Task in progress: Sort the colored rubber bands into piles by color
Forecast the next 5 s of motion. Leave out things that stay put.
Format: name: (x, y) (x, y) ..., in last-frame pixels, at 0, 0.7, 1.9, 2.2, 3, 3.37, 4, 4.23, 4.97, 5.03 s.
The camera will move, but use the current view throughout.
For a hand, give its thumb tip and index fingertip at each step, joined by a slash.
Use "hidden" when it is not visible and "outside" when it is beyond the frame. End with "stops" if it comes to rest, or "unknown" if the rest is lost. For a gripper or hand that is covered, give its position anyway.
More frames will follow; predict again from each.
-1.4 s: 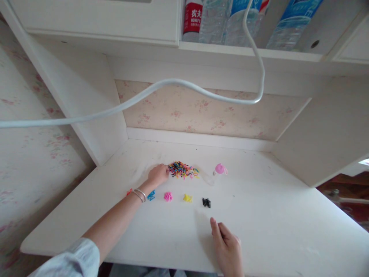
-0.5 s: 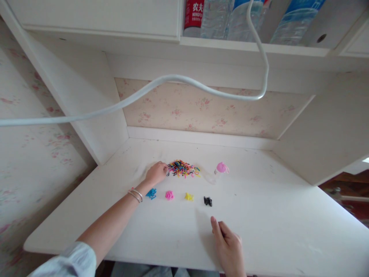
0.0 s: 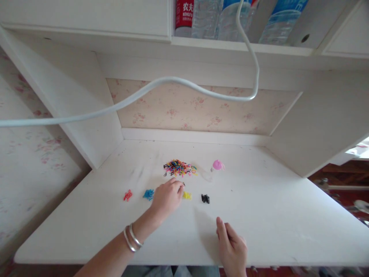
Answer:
yellow rubber band: hidden hidden (193, 175) (188, 192) hidden hidden hidden hidden hidden hidden
black rubber band: hidden (165, 174) (165, 174) (165, 174) (165, 174) (166, 174) (190, 194) (189, 194) stops
left hand: (182, 185)/(182, 188) (182, 198)/(183, 202) (146, 212)/(138, 226) (147, 212)/(139, 227) (162, 182)/(163, 184) (164, 173)/(164, 175) (188, 194)/(187, 197) (170, 199)/(171, 199) (150, 221)/(153, 220) (150, 221)/(153, 220)
right hand: (217, 221)/(221, 240) (220, 220)/(222, 238) (197, 179)/(197, 180) (192, 192)/(191, 196) (199, 213)/(197, 215) (200, 211)/(197, 214) (202, 209)/(199, 214) (202, 208)/(199, 214) (192, 195)/(188, 194) (191, 193)/(188, 194)

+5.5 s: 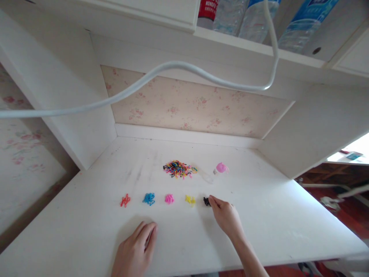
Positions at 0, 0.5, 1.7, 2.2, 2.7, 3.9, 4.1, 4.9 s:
red rubber band: hidden hidden (190, 172) (124, 200) hidden hidden hidden hidden
left hand: (155, 233)/(157, 229) (155, 234)/(157, 230) (154, 234)/(157, 232) (152, 233)/(156, 236) (152, 231)/(155, 236) (174, 173)/(172, 175) (174, 177)/(172, 178) (164, 218)/(164, 221)
right hand: (212, 199)/(207, 201) (192, 208)/(193, 200) (192, 174)/(190, 175) (132, 200)/(133, 206) (182, 212)/(181, 216) (219, 218)/(214, 229) (219, 218)/(214, 228) (210, 219)/(208, 231)

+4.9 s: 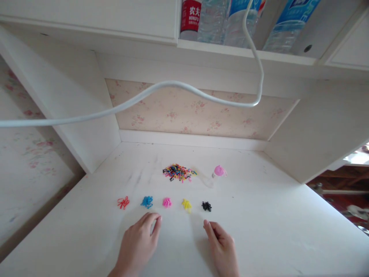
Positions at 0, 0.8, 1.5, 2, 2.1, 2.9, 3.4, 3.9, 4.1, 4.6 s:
pink rubber band: hidden (190, 179) (168, 197) hidden hidden hidden hidden hidden hidden hidden
pink rubber band: hidden hidden hidden hidden hidden (183, 177) (171, 202) hidden hidden hidden
left hand: (159, 219)/(159, 223) (119, 232)/(103, 253) (121, 231)/(105, 253) (128, 228)/(113, 247) (140, 224)/(126, 242) (182, 181)/(182, 181) (169, 195)/(170, 196) (161, 209)/(163, 207) (149, 221)/(151, 219) (142, 226)/(146, 225)
right hand: (204, 223)/(204, 235) (191, 180)/(192, 181) (172, 195)/(169, 197) (186, 208)/(184, 212) (195, 216)/(193, 218) (204, 223)/(199, 223) (203, 225)/(198, 226) (202, 225)/(198, 226) (199, 215)/(195, 217) (178, 186)/(181, 188)

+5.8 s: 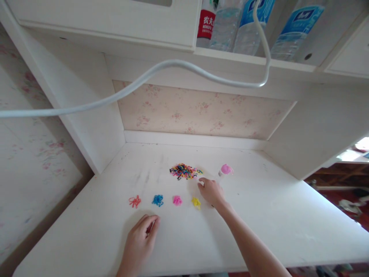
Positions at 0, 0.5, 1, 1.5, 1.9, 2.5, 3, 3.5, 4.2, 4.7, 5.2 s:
pink rubber band: hidden (198, 177) (180, 199) hidden hidden hidden hidden hidden hidden hidden hidden
pink rubber band: hidden hidden hidden hidden hidden (175, 173) (172, 171) (167, 172) (176, 199) hidden hidden
left hand: (159, 222)/(161, 220) (157, 220)/(159, 219) (158, 220)/(160, 219) (158, 220)/(161, 220) (172, 197)/(173, 199) (175, 176)/(174, 174) (174, 172)/(173, 174) (166, 170)/(165, 173) (174, 196)/(174, 198) (172, 209)/(174, 210) (136, 227)/(138, 230)
right hand: (201, 184)/(199, 182) (199, 179)/(200, 182) (182, 199)/(182, 203) (199, 208)/(196, 211) (218, 223)/(221, 238) stops

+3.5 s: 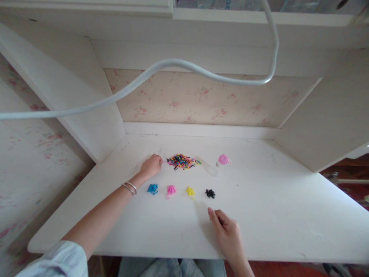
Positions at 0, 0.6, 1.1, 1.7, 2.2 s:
pink rubber band: (163, 162) (168, 188) hidden hidden hidden
left hand: (161, 161)/(161, 163) (166, 186)/(166, 188) (163, 198)/(166, 199) (128, 213)/(131, 215) (124, 212)/(128, 215)

